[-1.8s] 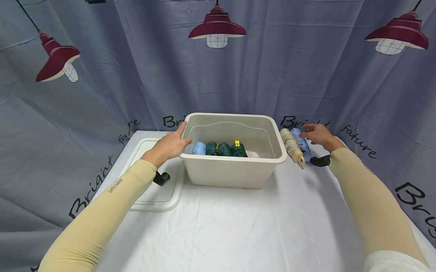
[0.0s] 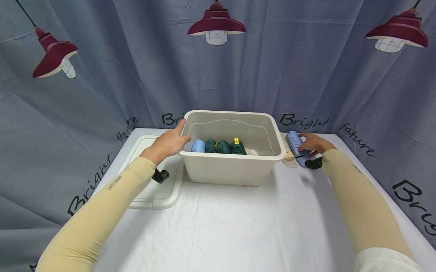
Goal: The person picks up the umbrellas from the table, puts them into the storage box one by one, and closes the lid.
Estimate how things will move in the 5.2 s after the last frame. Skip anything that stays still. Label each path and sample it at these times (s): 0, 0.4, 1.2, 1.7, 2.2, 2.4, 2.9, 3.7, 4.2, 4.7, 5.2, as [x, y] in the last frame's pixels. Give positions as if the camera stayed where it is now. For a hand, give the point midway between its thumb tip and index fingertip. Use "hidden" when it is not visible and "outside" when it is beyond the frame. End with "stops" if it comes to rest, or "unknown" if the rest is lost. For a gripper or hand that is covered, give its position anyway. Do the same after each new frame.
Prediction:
light blue folded umbrella: [298, 148] [299, 149] [298, 151] [300, 153] [303, 154] [304, 153] [305, 147] [302, 135] [293, 127] [282, 121] [270, 123]
right hand: [305, 143] [304, 141] [301, 138] [301, 140] [305, 141] [306, 139] [306, 134] [301, 122] [290, 113] [279, 105] [266, 107]

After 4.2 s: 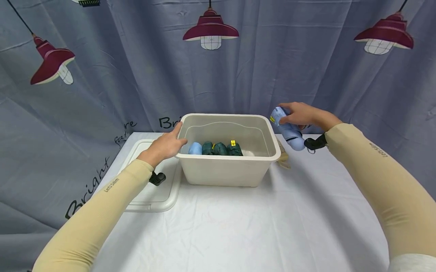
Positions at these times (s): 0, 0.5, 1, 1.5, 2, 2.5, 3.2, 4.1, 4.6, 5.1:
light blue folded umbrella: [287, 128] [276, 122] [264, 125] [256, 130] [246, 134] [247, 142] [248, 148] [247, 150] stops
right hand: [284, 114] [273, 106] [260, 108] [249, 117] [240, 123] [242, 135] [249, 146] [250, 147] [244, 140] [248, 130]

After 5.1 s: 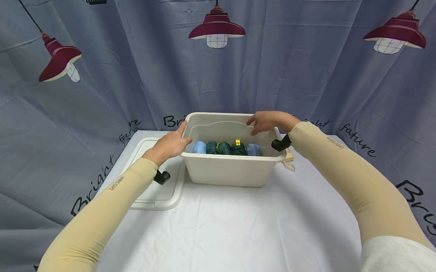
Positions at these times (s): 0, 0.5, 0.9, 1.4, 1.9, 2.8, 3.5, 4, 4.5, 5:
beige folded umbrella: [288, 155] [288, 155] [288, 155] [288, 155] [288, 155] [289, 152] [291, 149] [296, 153] stops
right hand: [253, 130] [266, 115] [276, 113] [286, 122] [290, 130] [290, 146] [296, 147] [307, 154] [309, 148] [299, 143]

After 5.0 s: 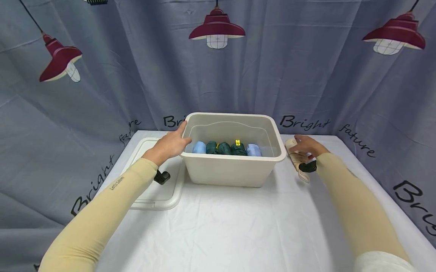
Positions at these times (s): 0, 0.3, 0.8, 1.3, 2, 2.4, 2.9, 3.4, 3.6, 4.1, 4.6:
beige folded umbrella: [296, 155] [297, 156] [297, 156] [299, 156] [296, 148] [294, 138] [291, 128] [282, 123] [277, 123] [261, 125] [247, 130]
right hand: [298, 143] [298, 145] [300, 145] [301, 145] [296, 136] [294, 127] [290, 116] [280, 111] [275, 111] [258, 113] [245, 120]

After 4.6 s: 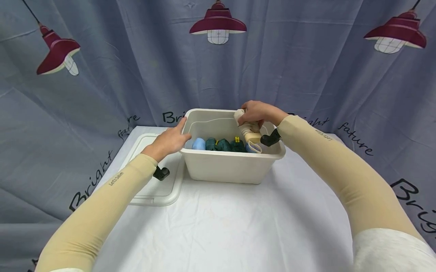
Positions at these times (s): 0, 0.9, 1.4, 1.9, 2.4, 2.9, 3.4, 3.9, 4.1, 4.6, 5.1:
beige folded umbrella: [247, 127] [235, 138] [232, 142] stops
right hand: [245, 117] [234, 134] [232, 141] [233, 143] [237, 134] [244, 133] [254, 129] [272, 128] [276, 130] stops

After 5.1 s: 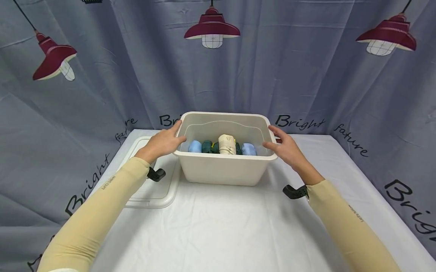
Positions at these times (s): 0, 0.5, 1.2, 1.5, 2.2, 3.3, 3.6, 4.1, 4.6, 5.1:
left hand: [188, 128] [187, 125] [175, 131] [171, 137] [156, 150] [146, 155] [148, 156] [152, 155] [158, 156] [159, 160]

